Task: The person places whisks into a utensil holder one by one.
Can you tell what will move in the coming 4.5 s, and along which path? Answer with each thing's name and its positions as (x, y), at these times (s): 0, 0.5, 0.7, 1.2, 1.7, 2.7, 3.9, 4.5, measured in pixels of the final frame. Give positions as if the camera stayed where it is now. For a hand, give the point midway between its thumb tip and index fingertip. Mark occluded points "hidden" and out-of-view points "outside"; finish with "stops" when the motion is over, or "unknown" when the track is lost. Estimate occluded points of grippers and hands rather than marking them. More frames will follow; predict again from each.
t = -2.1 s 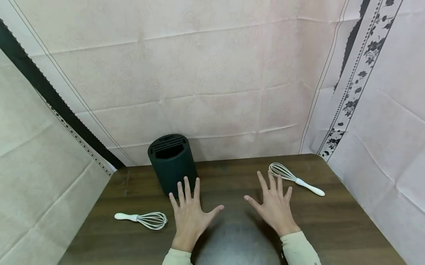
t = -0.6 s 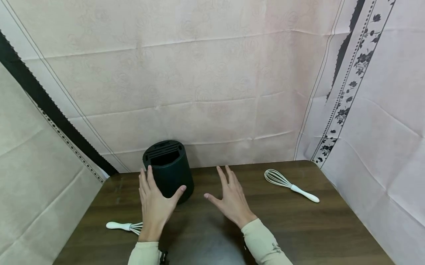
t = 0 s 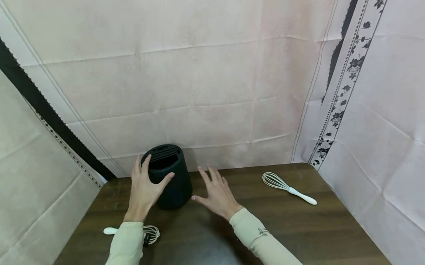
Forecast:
dark green utensil holder: (169, 177) (169, 178) (169, 178) (172, 181) (178, 188) (210, 199) (233, 203) (234, 205)
left hand: (159, 164) (159, 157) (159, 158) (162, 162) (169, 169) (196, 180) (215, 184) (189, 203)
right hand: (194, 182) (186, 178) (185, 175) (185, 170) (185, 172) (219, 182) (242, 184) (243, 185)

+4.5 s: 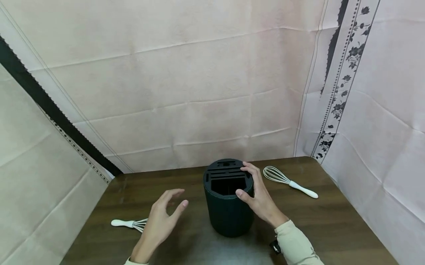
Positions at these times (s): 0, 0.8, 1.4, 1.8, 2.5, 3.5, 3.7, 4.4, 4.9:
left hand: (186, 196) (137, 223) (136, 226) (137, 227) (138, 224) (138, 224) (138, 224) (138, 222) (139, 220)

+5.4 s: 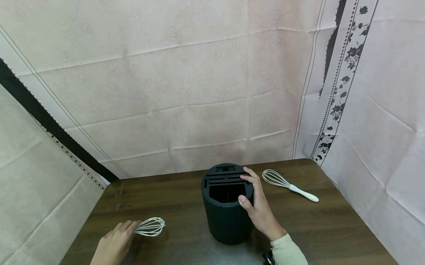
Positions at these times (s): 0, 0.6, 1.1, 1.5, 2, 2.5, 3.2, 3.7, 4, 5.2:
white whisk: (137, 230) (138, 229) (141, 226) (144, 222) (147, 221) (150, 221) (156, 216) (164, 216) (167, 216) (179, 207)
left hand: (136, 228) (140, 227) (142, 224) (146, 221) (148, 220) (151, 220) (158, 214) (166, 215) (169, 215) (179, 205)

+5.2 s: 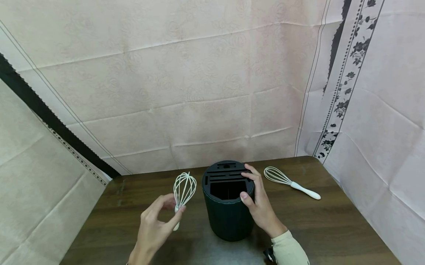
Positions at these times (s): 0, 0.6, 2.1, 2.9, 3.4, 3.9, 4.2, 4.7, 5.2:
white whisk: (180, 205) (185, 194) (194, 171) (206, 166) (209, 170) (210, 181) (209, 182) (210, 184) (215, 190)
left hand: (180, 202) (184, 194) (194, 170) (203, 164) (205, 166) (205, 174) (205, 172) (202, 167) (210, 170)

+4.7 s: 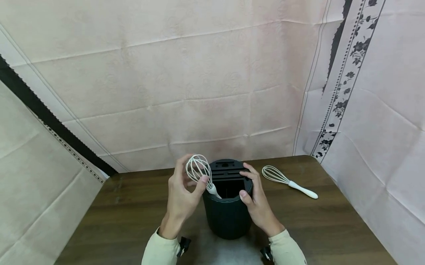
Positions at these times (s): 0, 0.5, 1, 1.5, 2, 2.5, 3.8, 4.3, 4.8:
white whisk: (208, 183) (213, 189) (217, 191) (220, 194) stops
left hand: (200, 166) (209, 169) (214, 176) (218, 180) (214, 178) (217, 182) stops
right hand: (238, 180) (238, 180) (238, 180) (238, 179) (238, 179) (238, 179) (263, 177) (281, 179) (286, 182)

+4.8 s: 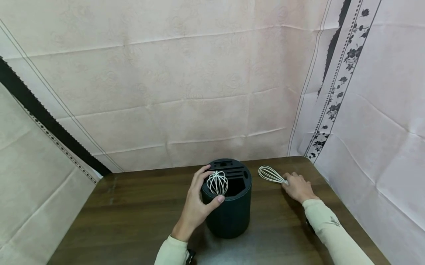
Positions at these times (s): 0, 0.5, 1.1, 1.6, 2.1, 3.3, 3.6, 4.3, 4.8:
white whisk: (285, 182) (284, 182) (281, 182) (280, 180) (279, 179) (261, 177) (269, 178) (244, 180) (240, 181)
right hand: (281, 181) (281, 182) (277, 182) (274, 180) (274, 178) (257, 178) (262, 179) (242, 178) (237, 172)

